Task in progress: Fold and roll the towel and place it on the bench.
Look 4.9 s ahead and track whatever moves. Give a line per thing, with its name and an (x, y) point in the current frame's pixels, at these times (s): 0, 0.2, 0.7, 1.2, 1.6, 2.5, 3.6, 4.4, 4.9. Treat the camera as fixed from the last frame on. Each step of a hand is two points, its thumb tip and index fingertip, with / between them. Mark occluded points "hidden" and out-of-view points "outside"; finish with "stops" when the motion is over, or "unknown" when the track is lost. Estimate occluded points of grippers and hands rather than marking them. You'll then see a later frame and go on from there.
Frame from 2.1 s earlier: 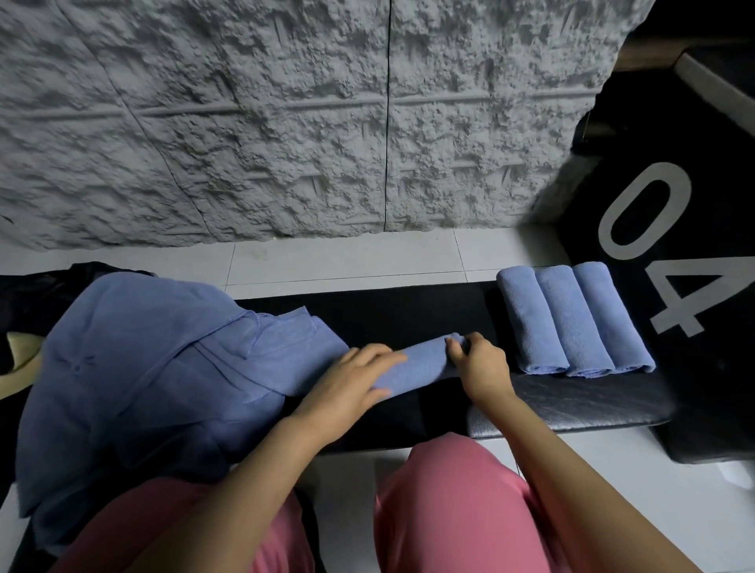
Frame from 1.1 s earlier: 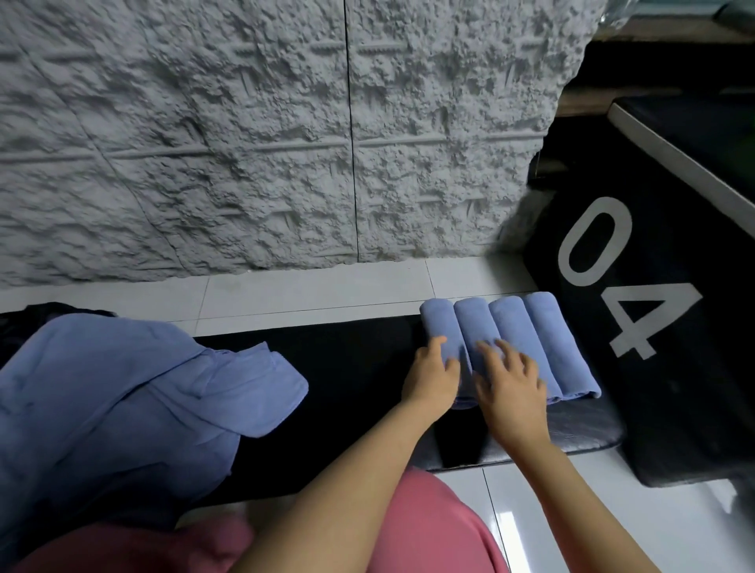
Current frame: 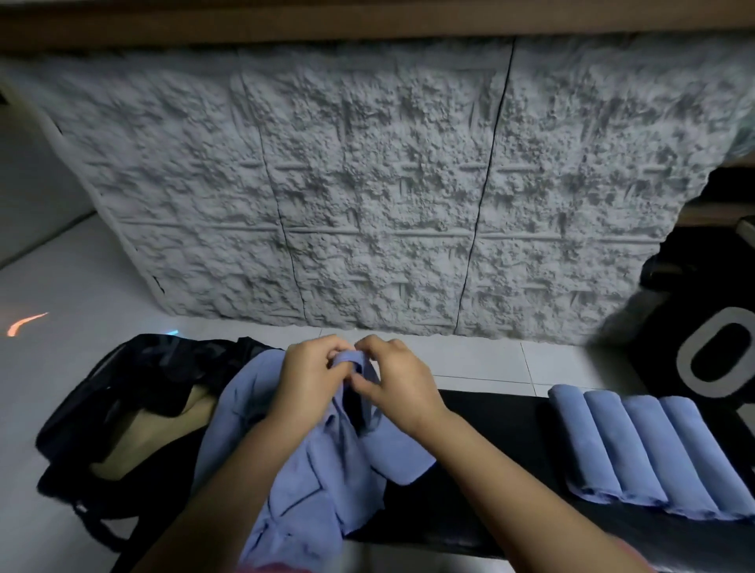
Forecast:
blue towel: (348, 443) (355, 424) (402, 361) (462, 432) (434, 396) (459, 458) (446, 460) (440, 456) (408, 364)
left hand: (340, 360)/(347, 361) (307, 360)/(314, 364) (258, 321)/(265, 331) (454, 332)/(458, 316) (329, 262)/(342, 264) (468, 329)/(473, 306) (451, 338)/(449, 330) (402, 283)/(408, 276) (257, 256)/(261, 249)
right hand: (352, 370)/(354, 346) (387, 336)/(377, 328) (524, 295)/(528, 311) (466, 298)/(475, 298) (569, 378)/(576, 355) (470, 353)/(529, 362) (513, 363)/(523, 351) (517, 432)/(547, 432) (634, 359)/(626, 365)

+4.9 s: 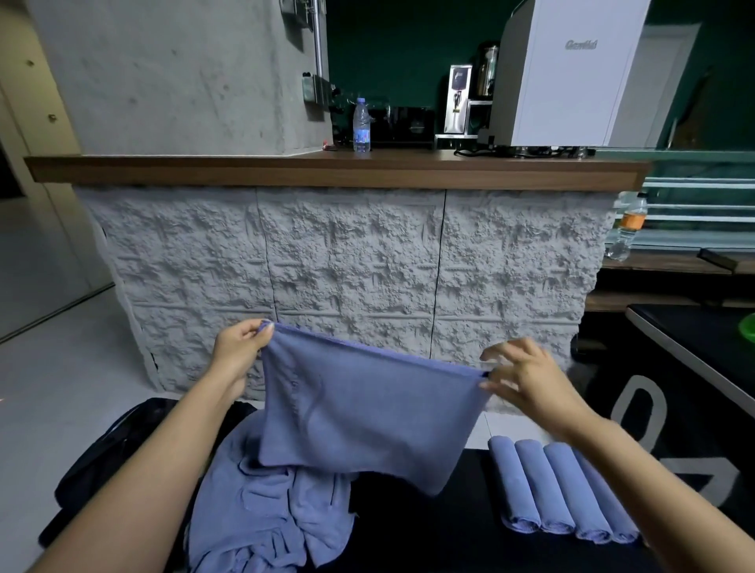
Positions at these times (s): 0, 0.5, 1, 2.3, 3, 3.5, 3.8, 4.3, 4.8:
blue towel: (368, 408) (364, 405) (377, 461) (407, 472) (410, 472) (406, 483) stops
left hand: (271, 329)/(273, 326) (253, 350)/(258, 347) (379, 362)/(387, 363) (368, 391)/(368, 391) (375, 501)/(376, 500) (368, 514)/(366, 506) (374, 512)/(377, 513) (370, 506)/(370, 502) (383, 517)/(377, 508)
right hand: (479, 384)/(486, 392) (484, 356)/(493, 369) (388, 369)/(393, 379) (451, 399)/(458, 402) (450, 511)/(450, 506) (445, 524)/(449, 514) (441, 540)/(440, 530) (444, 510)/(448, 504) (441, 535)/(444, 524)

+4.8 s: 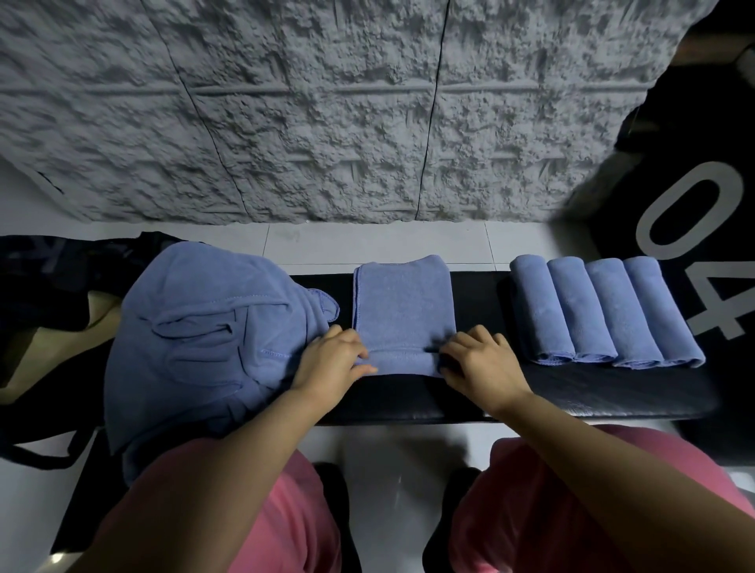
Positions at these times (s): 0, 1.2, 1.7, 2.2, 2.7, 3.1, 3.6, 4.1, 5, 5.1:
blue towel: (403, 319) (403, 325) (403, 317) (411, 339) (404, 340) (435, 323) (498, 294) (501, 296) (506, 316) (506, 316)
blue towel: (217, 328) (217, 328) (217, 328) (217, 328) (217, 328) (217, 328) (217, 328) (217, 328) (305, 343) (334, 335)
left hand: (374, 364)/(365, 352) (367, 348)/(370, 352) (362, 363)/(375, 332) (370, 342)/(357, 335) (357, 326)/(346, 335) (424, 346)/(413, 319) (506, 319)/(496, 289) (442, 325)/(436, 296) (287, 293)/(288, 289) (288, 283)/(289, 277)
right hand: (447, 375)/(450, 362) (453, 356)/(449, 353) (451, 353)/(451, 326) (459, 340)/(468, 335) (447, 368)/(440, 330) (451, 340)/(457, 346) (531, 332)/(527, 333) (511, 333)/(503, 310) (284, 330)/(314, 323) (302, 313)/(320, 298)

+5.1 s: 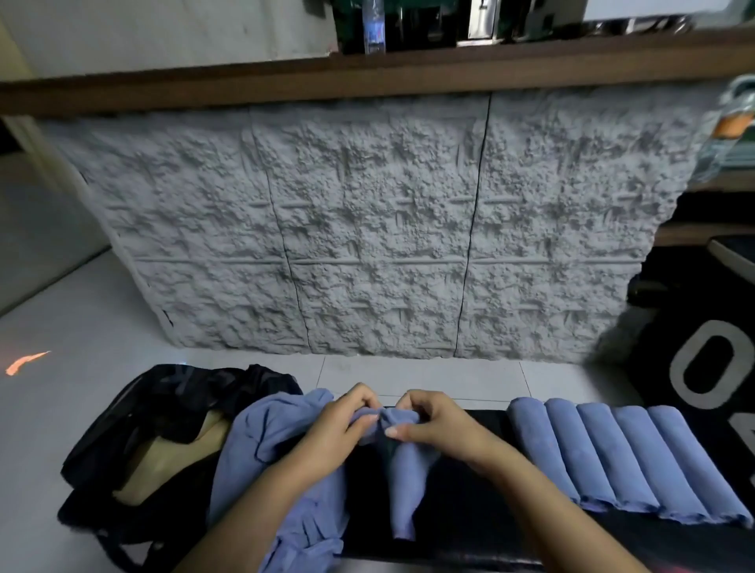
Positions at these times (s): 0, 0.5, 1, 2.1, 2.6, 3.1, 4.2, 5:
blue towel: (395, 461) (447, 419) (455, 428) (471, 424) (463, 428) (430, 395) (430, 465) (446, 449)
left hand: (375, 413)/(379, 410) (447, 395)/(443, 398) (432, 414)/(390, 416) (425, 414)/(402, 420) (462, 333)/(466, 334) (383, 349)/(390, 346) (458, 339)/(482, 345) (452, 328)/(462, 334)
right hand: (386, 437)/(399, 427) (470, 413)/(476, 402) (522, 311)/(539, 314) (523, 276)/(528, 265) (460, 340)/(476, 343) (503, 328)/(523, 327) (463, 362)/(480, 349) (473, 343)/(485, 356)

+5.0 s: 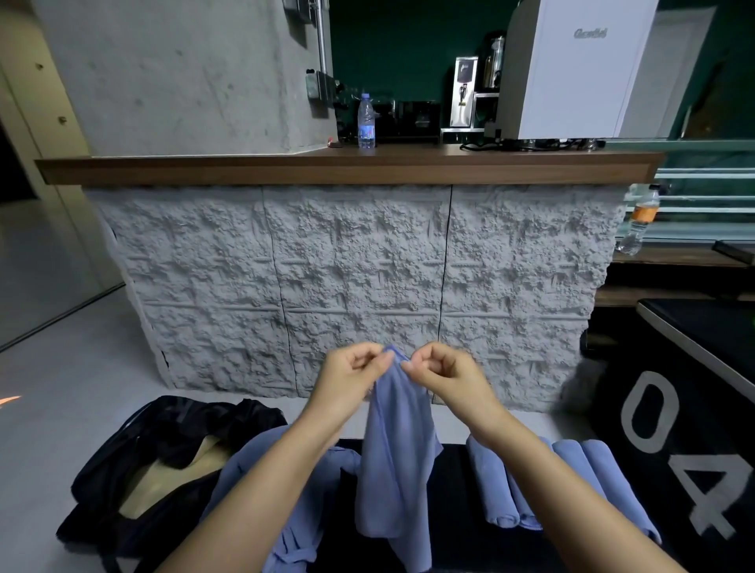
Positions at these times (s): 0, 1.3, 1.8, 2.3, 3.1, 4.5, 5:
blue towel: (398, 455) (368, 402) (377, 427) (378, 433) (398, 444) (408, 480) (409, 479)
left hand: (392, 355)/(399, 358) (259, 342)/(260, 338) (344, 345)/(345, 347) (373, 350)/(376, 341) (351, 366)/(354, 359) (372, 516)/(369, 516) (378, 507)/(382, 508)
right hand: (404, 364)/(411, 372) (481, 344)/(490, 353) (405, 351)/(410, 356) (412, 387)/(416, 364) (444, 373)/(474, 373) (450, 520)/(448, 519) (441, 515)/(435, 513)

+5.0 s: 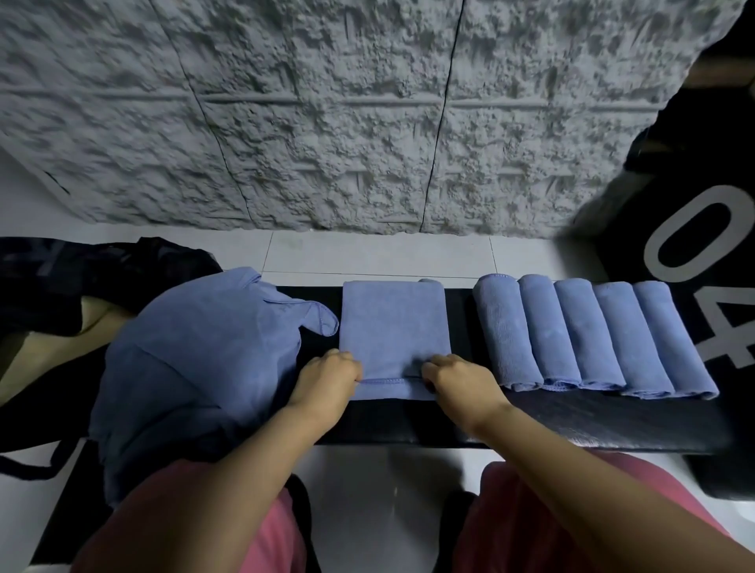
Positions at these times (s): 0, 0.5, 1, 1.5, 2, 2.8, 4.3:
left hand: (353, 373)/(359, 372) (349, 392)/(359, 380) (349, 369)/(339, 365) (379, 375)/(361, 365) (349, 362)/(350, 348) (374, 402)/(357, 371) (343, 366)/(340, 332)
right hand: (439, 381)/(430, 378) (446, 381)/(437, 372) (440, 369)/(452, 363) (438, 378)/(433, 375) (446, 375)/(441, 350) (434, 404)/(435, 378) (440, 380)/(431, 333)

